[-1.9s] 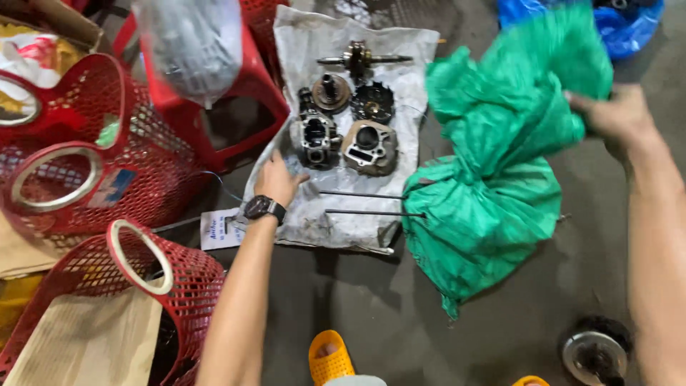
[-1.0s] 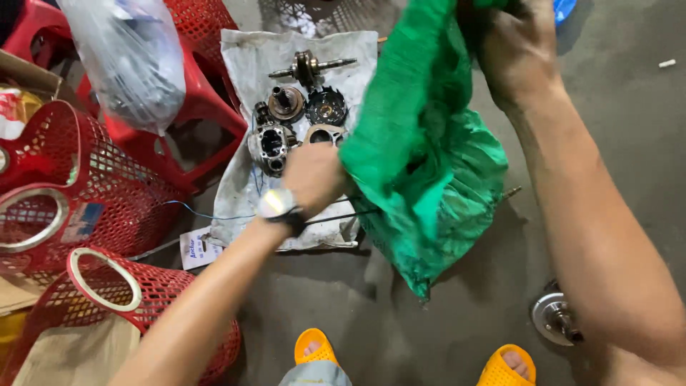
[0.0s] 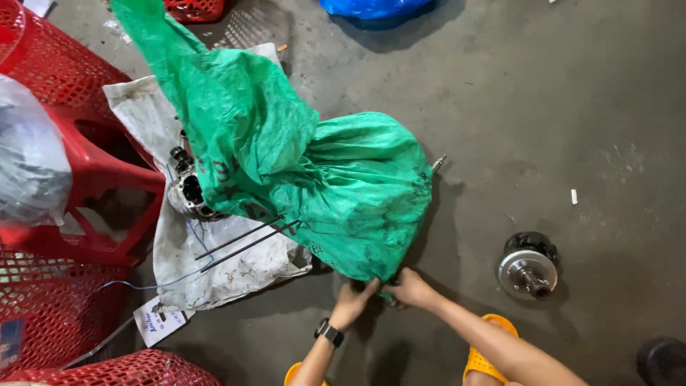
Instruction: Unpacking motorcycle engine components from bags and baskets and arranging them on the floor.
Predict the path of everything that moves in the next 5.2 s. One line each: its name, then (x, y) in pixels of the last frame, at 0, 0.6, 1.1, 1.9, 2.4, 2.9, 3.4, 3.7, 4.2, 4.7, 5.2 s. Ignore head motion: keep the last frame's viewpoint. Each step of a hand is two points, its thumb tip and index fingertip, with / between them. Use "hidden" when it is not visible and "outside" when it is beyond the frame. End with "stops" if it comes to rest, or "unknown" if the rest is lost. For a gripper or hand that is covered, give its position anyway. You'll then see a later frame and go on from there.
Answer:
green woven sack: (311, 172) (349, 143) (361, 180) (366, 175) (354, 166) (343, 191) (333, 206) (343, 210) (353, 231) (400, 176) (429, 124)
left hand: (374, 284)/(371, 283) (371, 247)/(369, 218) (348, 159)/(335, 156) (425, 199)/(427, 149) (413, 203)/(434, 179) (283, 117)/(283, 147) (266, 146)/(268, 154) (286, 155)/(285, 168) (323, 236)/(314, 221) (238, 124)/(234, 138) (110, 115)/(101, 154)
right hand: (382, 287)/(391, 294) (448, 173)/(456, 203) (440, 117)/(441, 149) (458, 246)/(470, 226) (450, 227)/(450, 225) (450, 189)/(467, 201) (488, 243)/(478, 247) (442, 245)/(428, 260) (469, 246)/(467, 256) outside/(628, 40) unknown

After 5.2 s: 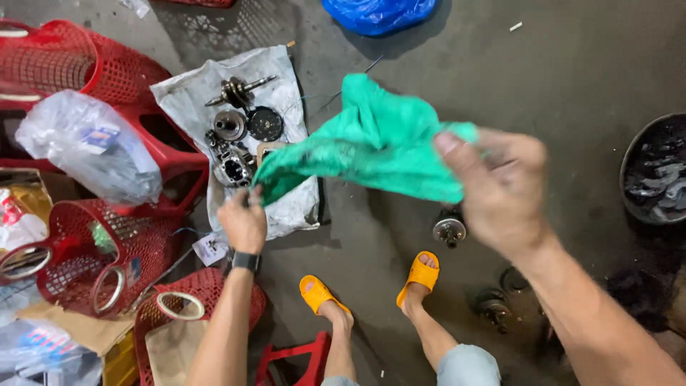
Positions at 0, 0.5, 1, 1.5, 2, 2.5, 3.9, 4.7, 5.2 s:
green woven sack: (370, 150) (433, 82) (444, 177) (270, 316) (205, 285) stops
left hand: (256, 188)/(251, 198) (84, 166)/(72, 162) (151, 372)/(131, 363) outside outside outside outside outside (287, 370)/(289, 367)
right hand: (451, 131)/(440, 152) outside (654, 299)/(641, 300) (392, 381)/(402, 380) outside (402, 349)/(406, 344) (284, 281)/(296, 277) (327, 351)/(335, 349) (323, 289)/(335, 286)

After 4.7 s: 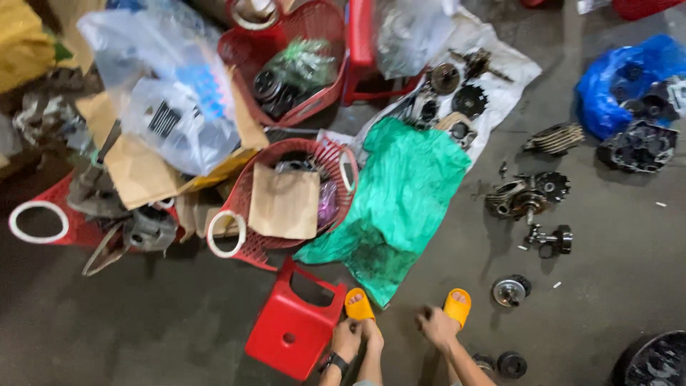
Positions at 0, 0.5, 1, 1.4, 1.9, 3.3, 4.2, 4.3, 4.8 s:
green woven sack: (394, 204) (394, 204) (394, 204) (394, 204) (435, 203) (422, 204) (406, 210) (411, 213) (404, 217)
left hand: (360, 321)/(357, 320) (371, 296)/(367, 294) (395, 303)/(391, 301) (391, 245)/(389, 233) (393, 215)/(393, 193) (360, 188)/(354, 174) (379, 174)/(375, 155) (391, 190)/(391, 173) (360, 222)/(363, 217)
right hand: (418, 313)/(418, 315) (462, 276)/(465, 280) (457, 267)/(455, 267) (447, 196)/(461, 191) (493, 173)/(499, 171) (468, 189)/(485, 176) (433, 236)/(436, 234) (440, 230)/(441, 228) (423, 221)/(434, 214)

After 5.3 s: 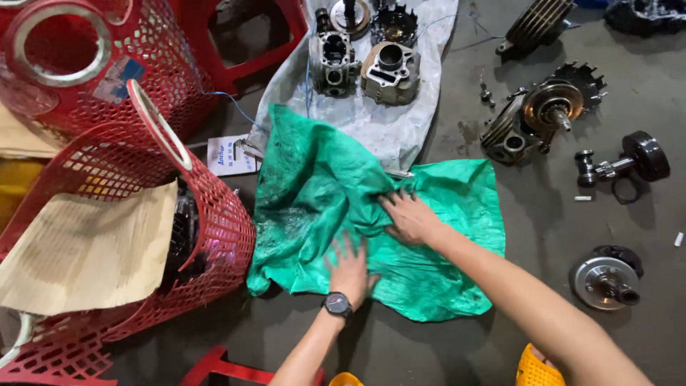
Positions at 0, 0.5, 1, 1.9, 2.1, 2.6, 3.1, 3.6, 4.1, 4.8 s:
green woven sack: (370, 225) (357, 217) (366, 208) (366, 208) (366, 208) (366, 208) (365, 220) (394, 216) stops
dark steel crankshaft: (553, 107) (553, 107) (530, 116) (533, 72) (419, 146) (294, 163) (299, 174) stops
dark cylinder head: (509, 137) (509, 137) (509, 137) (509, 137) (509, 137) (509, 137) (509, 137) (509, 137) (531, 122) (339, 213)
left hand: (379, 276)/(366, 238) (339, 236)/(309, 215) (344, 263)/(330, 233) (373, 277)/(353, 238) (372, 275)/(353, 238) (368, 275)/(350, 239) (356, 286)/(345, 242) (338, 283)/(330, 241) (347, 291)/(339, 251) (346, 301)/(337, 266)
right hand: (391, 233)/(384, 196) (506, 188)/(503, 181) (537, 153)/(540, 144) (545, 65)/(549, 59) (430, 98)/(459, 85) (297, 157)/(308, 152) (423, 217)/(420, 195) (549, 138)/(535, 102) (552, 152)/(557, 91) (332, 220)/(326, 185)

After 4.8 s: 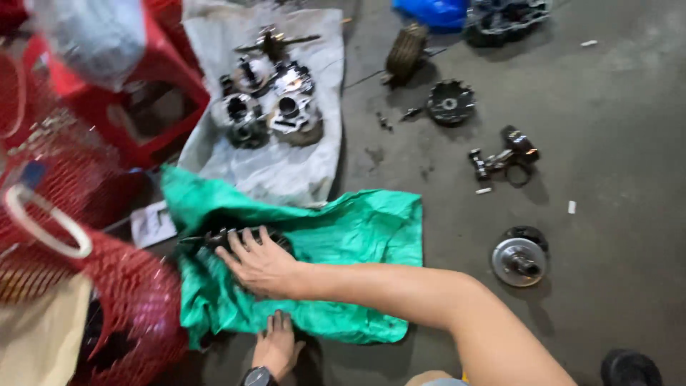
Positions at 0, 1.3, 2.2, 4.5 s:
black clutch drum with gear hub: (518, 146) (554, 147) (352, 243) (303, 269)
left hand: (301, 345)/(285, 312) (280, 332)/(270, 309) (294, 317)/(282, 299) (276, 283)/(280, 276)
right hand: (243, 276)/(225, 244) (525, 167)/(532, 165) (380, 220)/(382, 227) unknown

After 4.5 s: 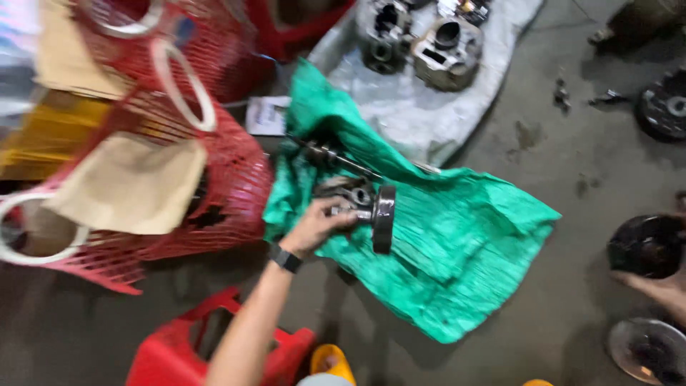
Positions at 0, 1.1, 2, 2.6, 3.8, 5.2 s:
dark cylinder head: (343, 196) (343, 196) (343, 196) (343, 196) (341, 182) (345, 186)
black clutch drum with gear hub: (379, 218) (304, 236) (390, 200) (410, 185) stops
short steel camshaft: hidden hidden outside (679, 236) (418, 232) (418, 232)
left hand: (350, 217)/(355, 212) (278, 237)/(288, 227) (386, 213)/(368, 192) (371, 211)/(368, 187) (365, 203)/(362, 185) (355, 230)/(360, 211)

